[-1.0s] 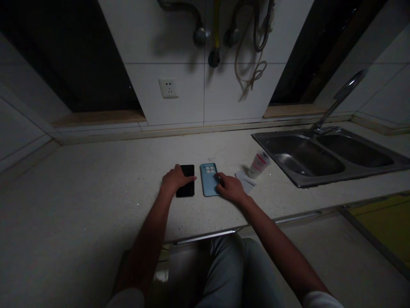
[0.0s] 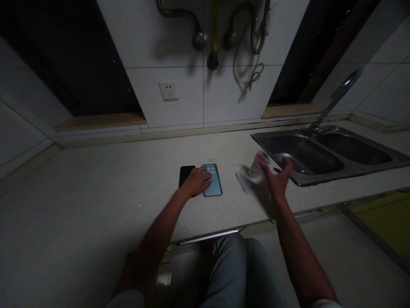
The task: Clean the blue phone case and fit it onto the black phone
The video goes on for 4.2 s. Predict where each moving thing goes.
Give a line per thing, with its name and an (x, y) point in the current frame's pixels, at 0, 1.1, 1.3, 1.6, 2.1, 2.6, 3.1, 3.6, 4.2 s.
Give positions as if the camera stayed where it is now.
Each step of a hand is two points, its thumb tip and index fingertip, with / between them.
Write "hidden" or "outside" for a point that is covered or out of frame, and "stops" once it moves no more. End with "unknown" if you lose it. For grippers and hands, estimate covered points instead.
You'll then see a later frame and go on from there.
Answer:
clear bottle with pink label: (258, 164) (235, 176) (234, 176) (234, 176) (234, 175) (235, 176) (241, 170) (257, 166) (265, 165)
left hand: (210, 182)/(213, 179) (229, 182)/(227, 180) (227, 182)/(227, 179) (227, 183)/(227, 177) (227, 183)/(228, 175) (226, 183)/(228, 176) (222, 173)/(227, 169) (235, 186)/(238, 182) (247, 186)/(245, 189)
right hand: (261, 165)/(277, 158) (240, 168)/(237, 170) (239, 168)/(237, 170) (239, 168)/(236, 170) (240, 168)/(238, 169) (241, 169)/(238, 169) (250, 163)/(249, 162) (267, 162)/(264, 161) (275, 164)/(269, 164)

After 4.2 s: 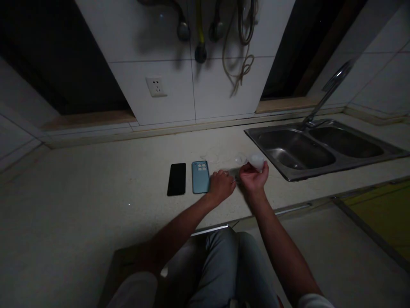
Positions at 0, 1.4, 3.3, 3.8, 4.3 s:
clear bottle with pink label: (255, 162) (247, 163) (239, 167) (242, 163) (240, 164)
white cleaning wipe: (233, 175) (214, 171) (216, 176) (212, 175) (215, 179)
left hand: (236, 183)/(234, 186) (210, 160)/(214, 161) (213, 166)/(213, 165) (210, 163)/(211, 168) (217, 164)/(217, 170)
right hand: (264, 160)/(258, 160) (259, 158)/(253, 160) (233, 165)/(238, 164) (248, 159)/(247, 158) (251, 158)/(248, 158)

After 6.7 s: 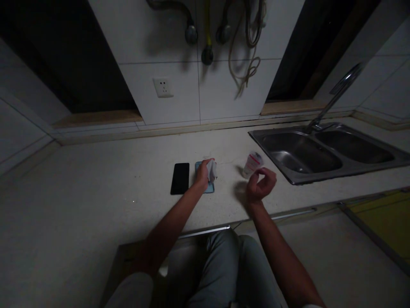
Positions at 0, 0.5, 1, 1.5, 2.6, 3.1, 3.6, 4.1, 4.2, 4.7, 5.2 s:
blue phone case: (204, 176) (204, 176) (204, 176) (204, 177) (209, 174) (211, 173) stops
white cleaning wipe: (211, 170) (210, 172) (216, 169) (219, 166) (220, 165) (222, 164) (220, 162) hidden hidden hidden (218, 179)
left hand: (209, 160)/(214, 160) (205, 155)/(213, 156) (207, 160)/(205, 159) (201, 167)/(197, 164) (206, 159)/(209, 164) (206, 160)/(213, 161) (207, 158)/(213, 160) (208, 156)/(218, 161) (207, 156)/(218, 162) (201, 159)/(217, 161) (206, 157)/(221, 162)
right hand: (252, 174)/(256, 170) (209, 163)/(208, 160) (218, 161)/(218, 162) (225, 154)/(225, 160) (223, 156)/(225, 158) (228, 152)/(225, 156) (218, 161)/(219, 161) (212, 168)/(208, 163) (212, 169)/(206, 165) (211, 188)/(205, 187) (222, 185)/(218, 185)

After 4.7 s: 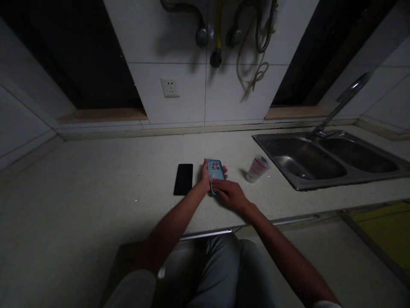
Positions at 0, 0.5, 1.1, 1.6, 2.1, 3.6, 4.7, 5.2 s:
white cleaning wipe: hidden (222, 181) hidden hidden (222, 168) (227, 179) hidden hidden
left hand: (206, 160)/(222, 163) (210, 159)/(225, 165) (213, 159)/(224, 164) (209, 160)/(226, 165) (214, 159)/(226, 162) (221, 157)/(224, 171) (218, 160)/(215, 163) (211, 160)/(217, 158)
right hand: (216, 190)/(209, 188) (226, 188)/(222, 188) (218, 164)/(214, 163) (218, 195)/(215, 198) (225, 162)/(222, 162) (229, 169)/(229, 170) (229, 175)/(226, 173) (233, 181)/(229, 179)

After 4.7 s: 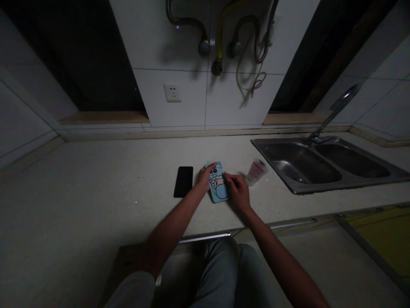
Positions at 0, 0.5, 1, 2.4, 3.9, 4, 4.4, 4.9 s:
white cleaning wipe: hidden hidden hidden (217, 168) hidden hidden (222, 190) hidden
right hand: (229, 178)/(226, 175) (233, 184)/(229, 182) (214, 170)/(209, 167) (211, 177)/(206, 172) (211, 174)/(205, 169) (211, 179)/(204, 173) (224, 212)/(212, 210) (238, 202)/(232, 200)

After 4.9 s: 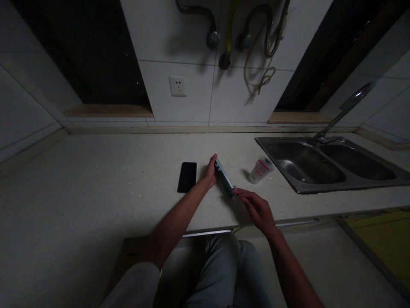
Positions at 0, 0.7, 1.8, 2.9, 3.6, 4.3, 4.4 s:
black phone: (187, 177) (187, 177) (187, 177) (187, 177) (191, 178) (204, 175) (207, 176)
blue phone case: (225, 178) (217, 180) (218, 184) (225, 177) stops
left hand: (214, 155)/(218, 161) (211, 156)/(222, 157) (219, 160)/(234, 159) unknown
right hand: (242, 199)/(236, 197) (231, 189)/(227, 185) (217, 191)/(218, 178) (235, 185)/(231, 184) (242, 187)/(238, 185) stops

